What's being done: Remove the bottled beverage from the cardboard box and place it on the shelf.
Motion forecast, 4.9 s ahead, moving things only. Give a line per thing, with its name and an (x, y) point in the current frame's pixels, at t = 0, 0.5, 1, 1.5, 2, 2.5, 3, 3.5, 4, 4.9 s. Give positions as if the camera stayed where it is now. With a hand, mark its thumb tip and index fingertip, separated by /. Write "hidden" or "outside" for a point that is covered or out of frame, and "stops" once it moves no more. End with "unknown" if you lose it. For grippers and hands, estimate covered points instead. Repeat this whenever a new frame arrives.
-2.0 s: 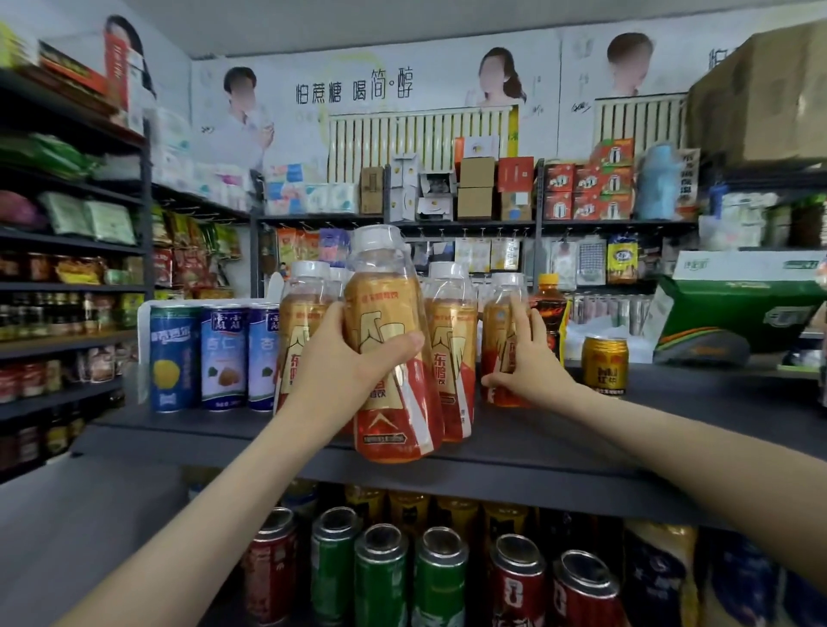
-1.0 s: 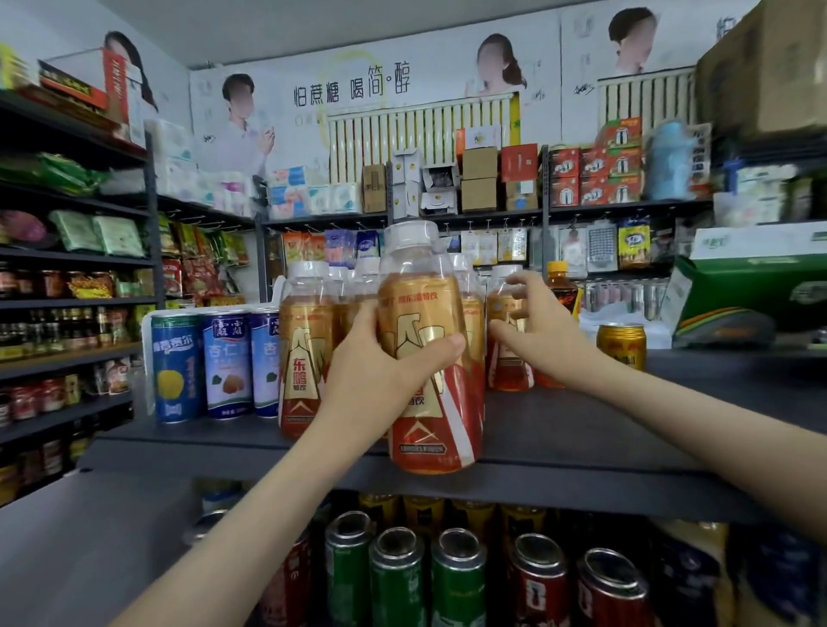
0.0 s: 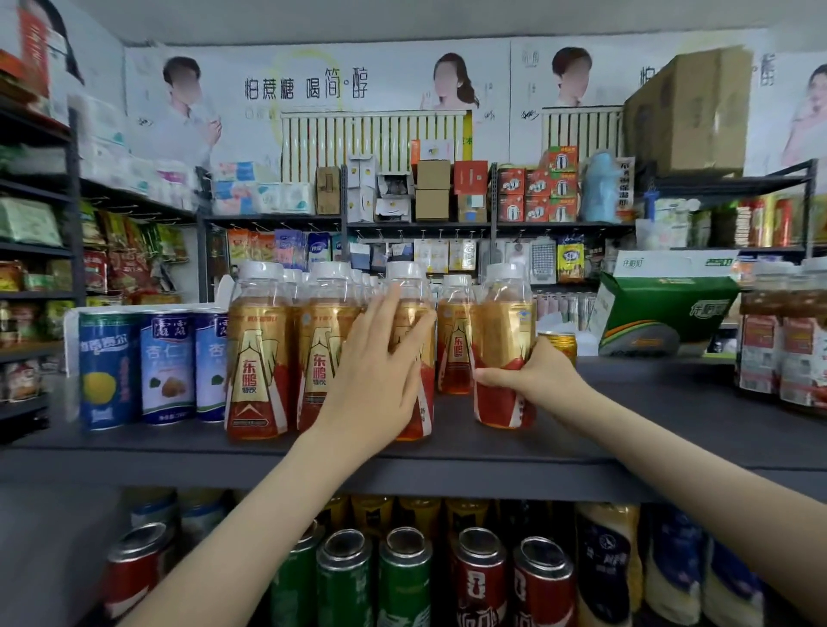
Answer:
gold and red energy drink bottle: (504, 346) (476, 344) (455, 337) (458, 337) (458, 338) (454, 338) (454, 338) hidden hidden hidden
left hand: (415, 354)/(424, 308) (428, 390)/(426, 321) (425, 398)/(424, 321) (423, 398)/(422, 324) (426, 397)/(423, 321) (430, 401)/(426, 328) (415, 438)/(412, 373) outside unknown
right hand: (472, 376)/(493, 361) (454, 379)/(478, 289) (438, 386)/(452, 304) (449, 381)/(459, 301) (449, 381)/(457, 302) (464, 383)/(455, 304) (470, 408)/(473, 353) outside unknown

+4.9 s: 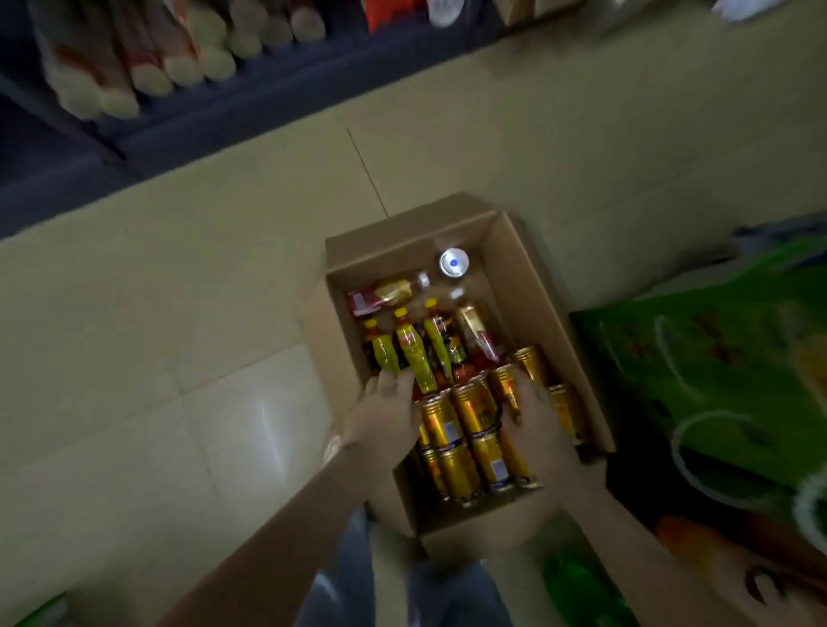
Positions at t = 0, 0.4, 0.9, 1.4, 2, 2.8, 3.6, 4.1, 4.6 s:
gold and red energy drink bottle: (478, 330) (468, 321) (452, 317) (307, 290) (297, 317) hidden hidden hidden hidden
left hand: (416, 399)/(412, 365) (427, 372)/(430, 339) (461, 367)/(434, 313) (344, 329)/(290, 287) (329, 353)/(287, 312) unknown
right hand: (502, 409)/(508, 365) (464, 345)/(471, 306) (439, 333)/(457, 289) (408, 308)/(409, 273) (389, 311)/(374, 279) unknown

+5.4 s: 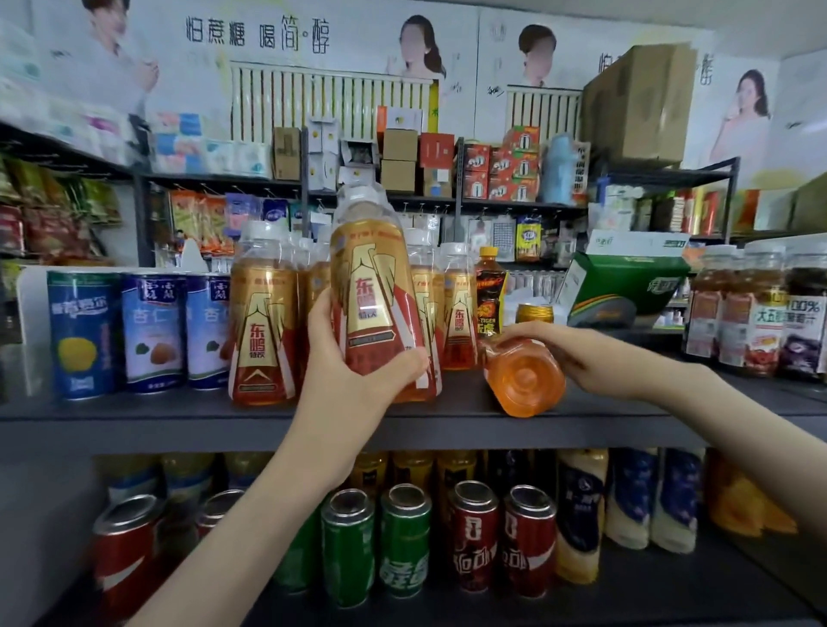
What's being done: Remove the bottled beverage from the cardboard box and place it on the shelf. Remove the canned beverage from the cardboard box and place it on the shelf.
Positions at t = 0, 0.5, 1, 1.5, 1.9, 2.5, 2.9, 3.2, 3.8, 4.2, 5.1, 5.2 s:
gold and red energy drink bottle: (377, 295) (410, 283) (399, 282) (376, 286) (403, 300) (501, 325) (498, 322) (484, 319) stops
gold and red energy drink bottle: (523, 372) (539, 376) (527, 346) (477, 317) (478, 314) (474, 314) (474, 314) hidden hidden hidden hidden hidden
left hand: (429, 354)/(351, 275) (470, 339)/(383, 259) (462, 342)/(373, 259) (437, 351)/(355, 270) (459, 375)/(378, 281) (488, 341)/(456, 279) (449, 359)/(438, 284) (449, 360)/(436, 283) (444, 398)/(429, 339) outside unknown
right hand: (549, 360)/(501, 341) (495, 335)/(514, 356) (505, 329)/(516, 288) (460, 344)/(498, 267) (465, 309)/(509, 248) (500, 354)/(501, 299) (488, 355)/(521, 272) (476, 349)/(518, 268) (484, 380)/(498, 335) outside/(348, 609) outside outside

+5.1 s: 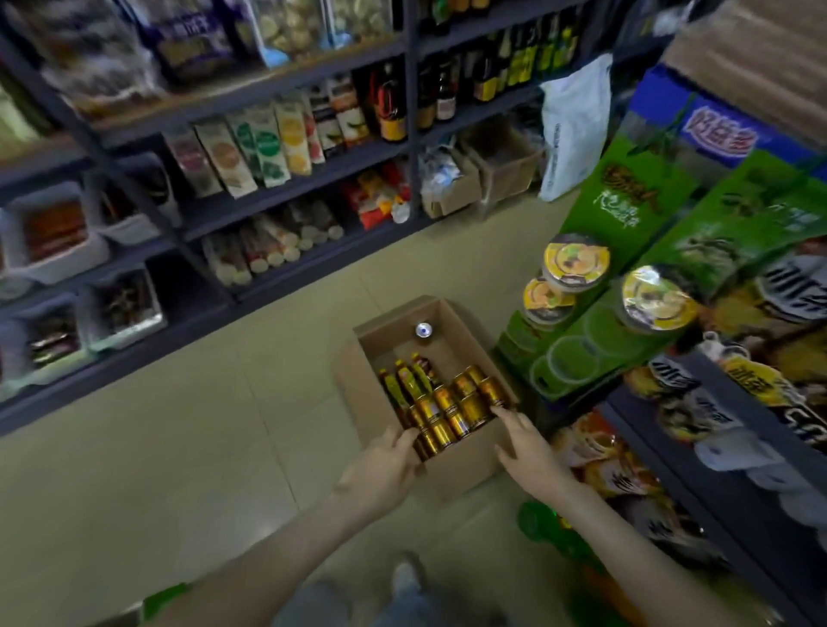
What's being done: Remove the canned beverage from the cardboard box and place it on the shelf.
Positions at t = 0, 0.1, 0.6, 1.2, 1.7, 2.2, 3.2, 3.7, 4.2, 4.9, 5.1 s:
gold Red Bull can: (474, 411) (474, 411) (474, 411) (463, 409) (434, 407) (429, 397) (773, 508) hidden hidden hidden hidden
gold Red Bull can: (494, 393) (494, 393) (494, 393) (494, 393) (491, 393) (482, 392) (823, 571) hidden hidden hidden hidden
left hand: (412, 459)/(416, 423) (416, 439)/(418, 407) (430, 414)/(425, 391) (462, 421)/(448, 397) (444, 409)/(424, 392) (440, 400)/(422, 384) (805, 569)/(782, 439) unknown
right hand: (496, 447)/(491, 403) (499, 439)/(497, 398) (492, 409)/(493, 392) (452, 410)/(462, 391) (478, 413)/(470, 374) (480, 405)/(472, 368) outside unknown

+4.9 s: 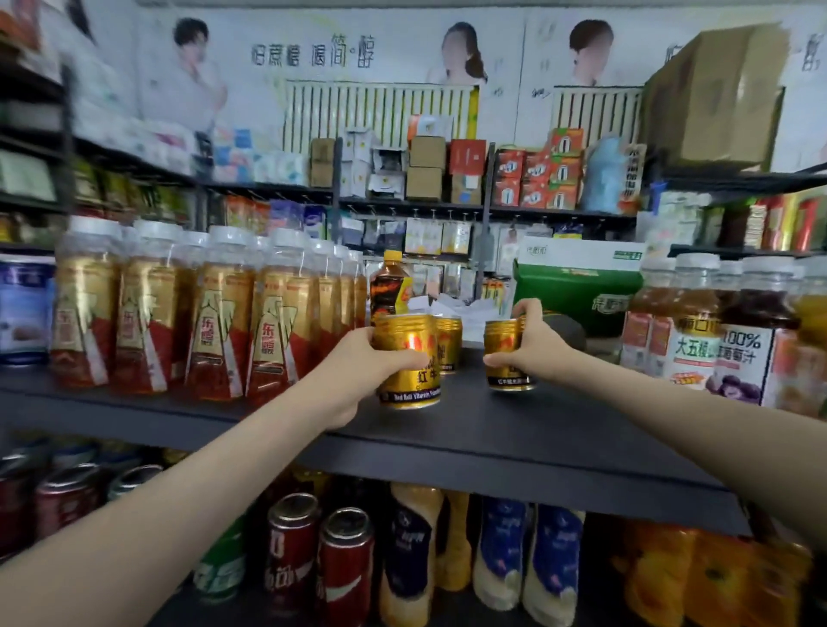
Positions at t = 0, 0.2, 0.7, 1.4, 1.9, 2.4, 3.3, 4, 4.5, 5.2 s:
gold Red Bull can: (407, 361) (401, 363) (407, 367) (434, 363) (527, 358) (530, 354) (530, 349) stops
gold Red Bull can: (508, 354) (499, 351) (491, 349) (483, 348) stops
left hand: (431, 364)/(420, 341) (426, 363)/(414, 343) (433, 366)/(397, 332) (462, 364)/(452, 334) (453, 364)/(476, 300) (429, 352)/(465, 309) (437, 360)/(469, 313) (327, 504)/(331, 451) unknown
right hand: (482, 358)/(510, 314) (474, 355)/(507, 320) (486, 359)/(500, 323) (446, 323)/(443, 309) (513, 349)/(527, 334) (523, 344)/(515, 314) (519, 367)/(517, 309) (358, 497)/(346, 443) outside outside

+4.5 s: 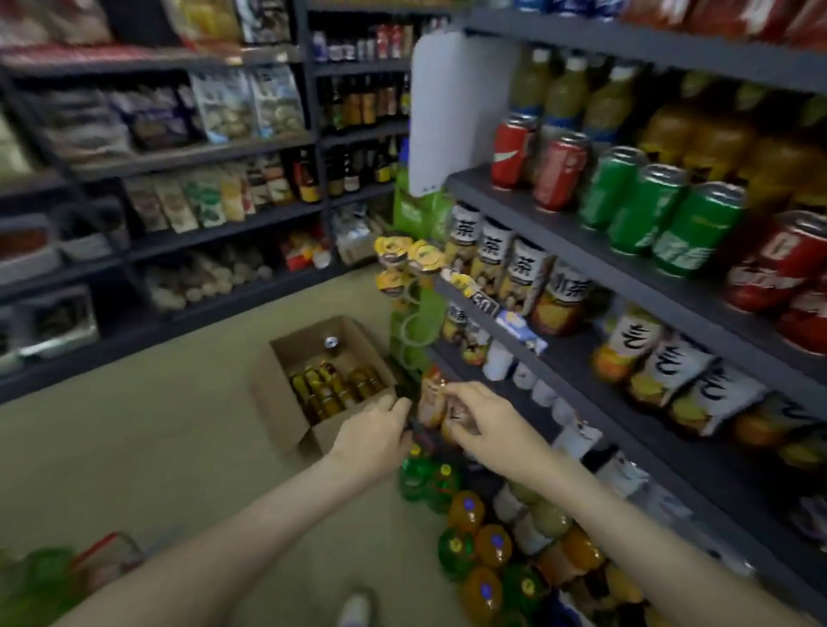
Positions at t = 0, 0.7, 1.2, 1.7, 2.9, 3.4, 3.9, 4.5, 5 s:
gold Red Bull can: hidden (321, 391) (321, 391) (322, 391) (304, 287) (359, 294) (772, 368) outside outside
gold Red Bull can: hidden (336, 383) (336, 383) (334, 380) (326, 289) (387, 318) outside hidden outside
left hand: (412, 428)/(406, 402) (256, 345)/(258, 331) (273, 347)/(273, 337) (323, 388)/(310, 384) (307, 287)/(313, 272) (352, 294)/(387, 269) (816, 412)/outside unknown
right hand: (444, 415)/(434, 385) (307, 341)/(308, 320) (332, 349)/(332, 332) (332, 382)/(338, 366) (314, 290)/(336, 270) (367, 315)/(413, 288) (773, 468)/outside unknown

